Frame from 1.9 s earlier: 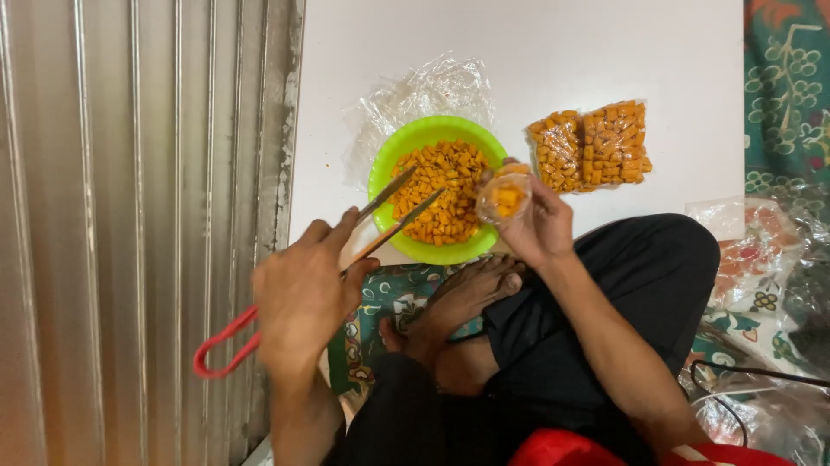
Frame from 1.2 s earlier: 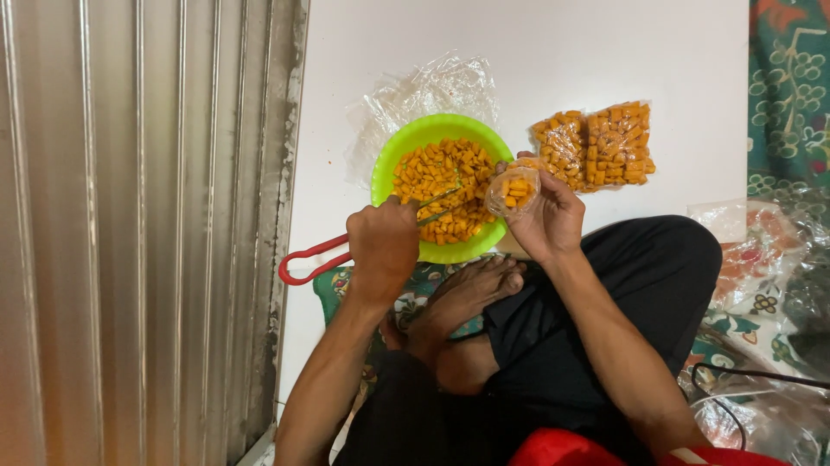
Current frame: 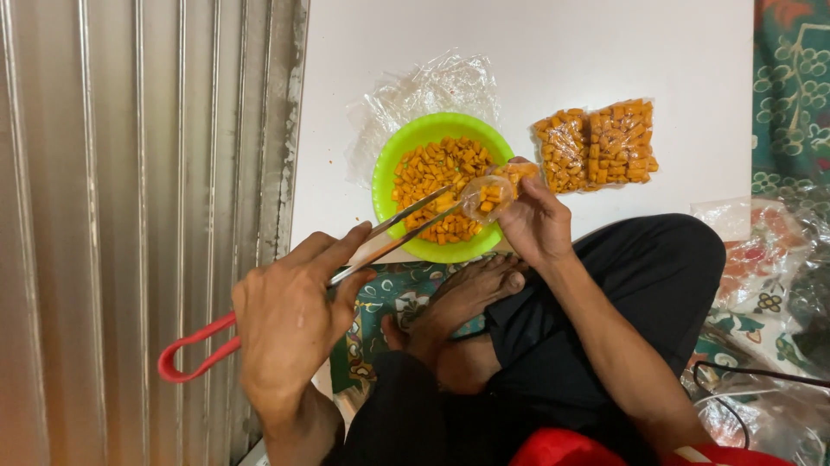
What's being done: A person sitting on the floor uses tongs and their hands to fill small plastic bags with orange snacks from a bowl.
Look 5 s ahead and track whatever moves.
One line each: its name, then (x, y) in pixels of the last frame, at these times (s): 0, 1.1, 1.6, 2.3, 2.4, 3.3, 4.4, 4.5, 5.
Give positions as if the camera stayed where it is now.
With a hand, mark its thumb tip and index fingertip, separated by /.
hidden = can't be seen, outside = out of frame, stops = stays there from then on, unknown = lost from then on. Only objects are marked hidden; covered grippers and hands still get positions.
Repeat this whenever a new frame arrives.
red-handled metal tongs: (324, 278) (406, 199) (436, 185) (450, 230) stops
small open plastic bag of orange snacks: (495, 193) (501, 200) (518, 185) (515, 227) (516, 230) (523, 348) (557, 367) (549, 370) (623, 343)
left hand: (361, 272)/(362, 225) (433, 212)/(389, 175) (466, 193)/(412, 150) (510, 258)/(475, 257) (502, 246)/(486, 248) (484, 305)/(460, 302) (489, 332)/(482, 301) (495, 338)/(478, 320) (394, 288)/(381, 282)
right hand: (526, 183)/(513, 161) (524, 183)/(498, 173) (545, 170)/(516, 158) (555, 205)/(517, 187) (550, 213)/(519, 198) (559, 353)/(566, 359) (638, 381)/(636, 364) (642, 384)/(634, 364) (692, 332)/(690, 309)

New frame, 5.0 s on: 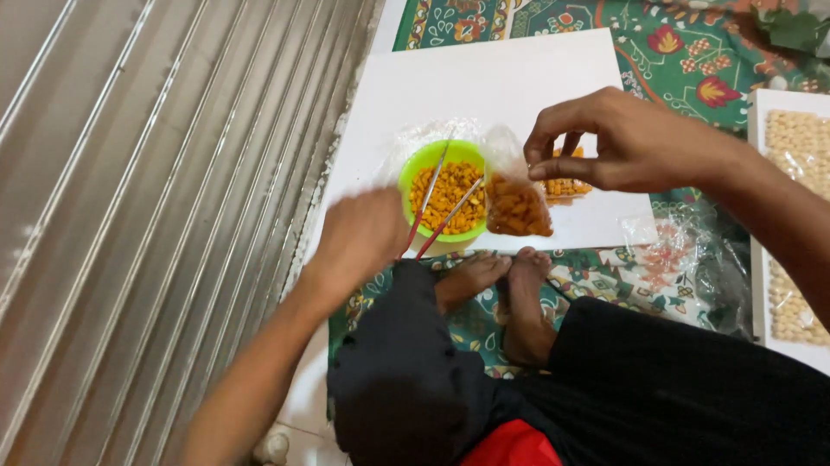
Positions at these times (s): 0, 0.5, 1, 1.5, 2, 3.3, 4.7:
small open plastic bag of orange snacks: (515, 194) (517, 195) (511, 183) (503, 177) (475, 215) (353, 233) (348, 252)
left hand: (392, 215)/(382, 217) (390, 358)/(391, 357) (444, 309)/(446, 299) (505, 254)/(520, 248) (456, 228)/(429, 157) (344, 199)/(348, 213) (342, 221)/(340, 225)
right hand: (542, 176)/(543, 171) (542, 190)/(541, 191) (536, 188)/(536, 184) (533, 181)/(527, 175) (514, 208)/(515, 201) (605, 236)/(612, 239) (615, 233)/(640, 265)

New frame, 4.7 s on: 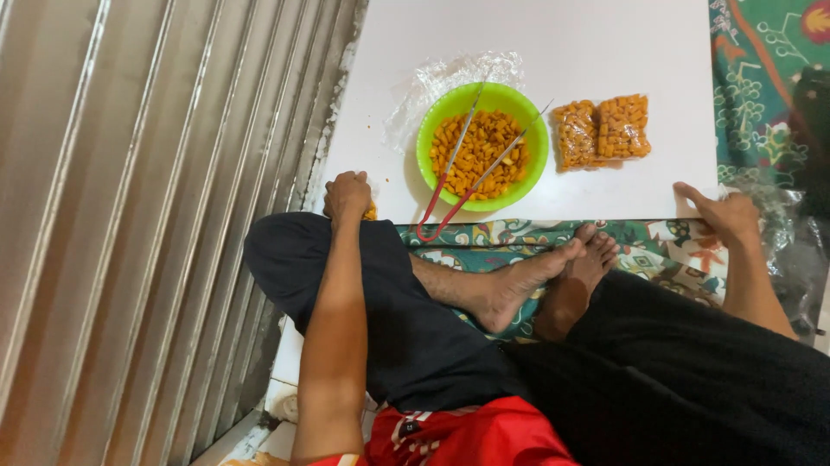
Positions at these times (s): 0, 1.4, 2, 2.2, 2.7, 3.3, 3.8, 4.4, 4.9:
small open plastic bag of orange snacks: (368, 210) hidden hidden hidden hidden hidden hidden (483, 224) (485, 286)
white board: (532, 71) (546, 56) (560, 50) (560, 50) (573, 37) (551, 35) (548, 43) (553, 247) (553, 247)
left hand: (360, 174)/(358, 178) (534, 256)/(522, 258) (532, 253)/(523, 258) (533, 252)/(523, 256) (522, 249)/(514, 248) (508, 243)/(501, 242) (516, 237)/(514, 232) (476, 204)/(483, 208) (466, 248)/(480, 242)
right hand: (680, 188)/(705, 225) (692, 192)/(686, 200) (680, 197)/(685, 199) (671, 191)/(673, 199) (689, 192)/(695, 192) (699, 196)/(702, 198) (705, 202)/(711, 211) (693, 204)/(739, 221) outside

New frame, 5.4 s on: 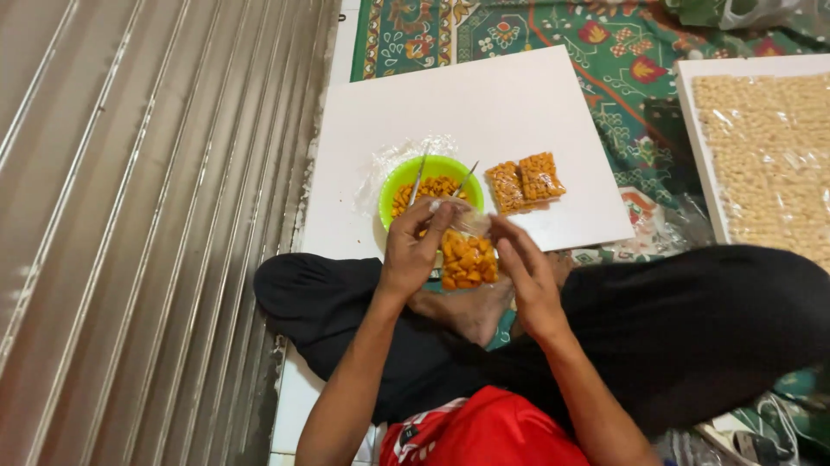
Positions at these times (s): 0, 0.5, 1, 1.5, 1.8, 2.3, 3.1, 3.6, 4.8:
small open plastic bag of orange snacks: (468, 254) (478, 264) (486, 260) (485, 265) (471, 261) (493, 265) (494, 265) (496, 261) (490, 274)
left hand: (454, 205)/(468, 216) (478, 234)/(483, 221) (492, 245)/(488, 229) (487, 257)/(480, 252) (464, 243)/(465, 244) (483, 241)/(480, 240) (488, 243)/(484, 252) (492, 250)/(479, 254) (487, 264)/(474, 267)
right hand: (502, 244)/(492, 219) (490, 250)/(488, 241) (505, 254)/(506, 243) (501, 255)/(505, 254) (488, 245)/(482, 243) (510, 252)/(501, 252) (512, 256)/(504, 255) (511, 257)/(505, 252) (496, 263)/(493, 267)

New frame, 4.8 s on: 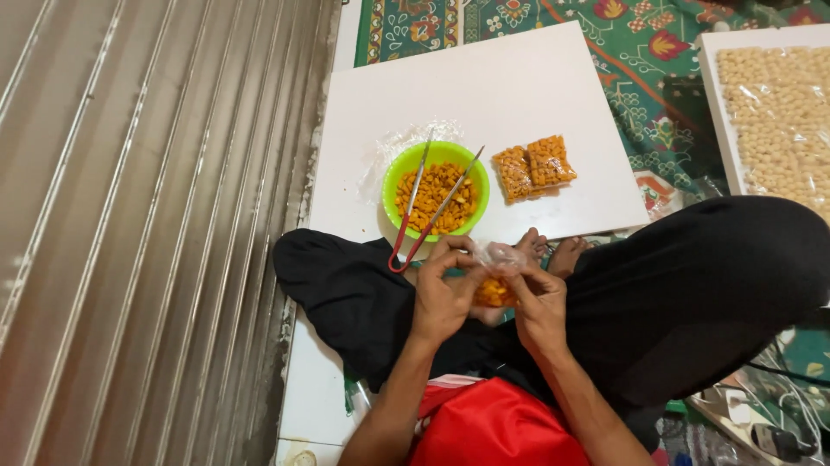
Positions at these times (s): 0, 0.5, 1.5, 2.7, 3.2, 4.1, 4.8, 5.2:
left hand: (491, 269)/(479, 274) (494, 272)/(482, 276) (497, 274)/(490, 276) (490, 273)/(481, 275) (480, 261)/(479, 261) (472, 264)/(462, 253) (500, 282)/(484, 285) (485, 278)/(481, 279)
right hand: (500, 268)/(498, 272) (505, 264)/(501, 269) (510, 272)/(507, 279) (499, 271)/(497, 272) (510, 267)/(504, 251) (525, 256)/(502, 253) (516, 261)/(502, 256) (525, 254)/(501, 252)

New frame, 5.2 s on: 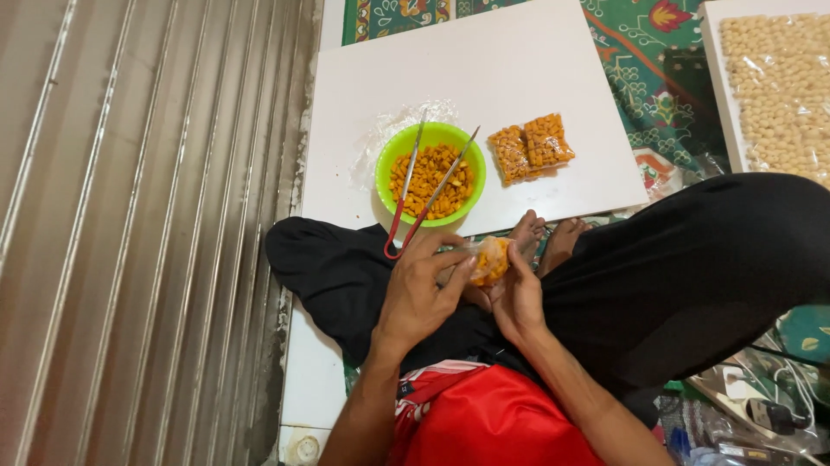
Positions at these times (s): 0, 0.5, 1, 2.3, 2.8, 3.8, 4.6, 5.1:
red-handled metal tongs: (419, 192) (419, 192) (419, 192) (417, 196) (416, 188) (378, 219) (359, 215) (352, 215)
small open plastic bag of orange snacks: (486, 261) (481, 265) (479, 264) (502, 267) (501, 269) (484, 266) (461, 228) (462, 221)
left hand: (476, 262)/(472, 263) (452, 269)/(464, 265) (468, 282)/(459, 258) (447, 209)/(414, 184) (434, 183)/(413, 168) (396, 213)/(392, 212) (385, 207)/(378, 198) (399, 213)/(391, 193)
right hand: (516, 237)/(492, 235) (510, 242)/(487, 240) (510, 243)/(487, 240) (516, 247)/(485, 257) (522, 248)/(492, 253) (509, 249)/(487, 249) (485, 216)/(468, 217) (490, 213)/(473, 215)

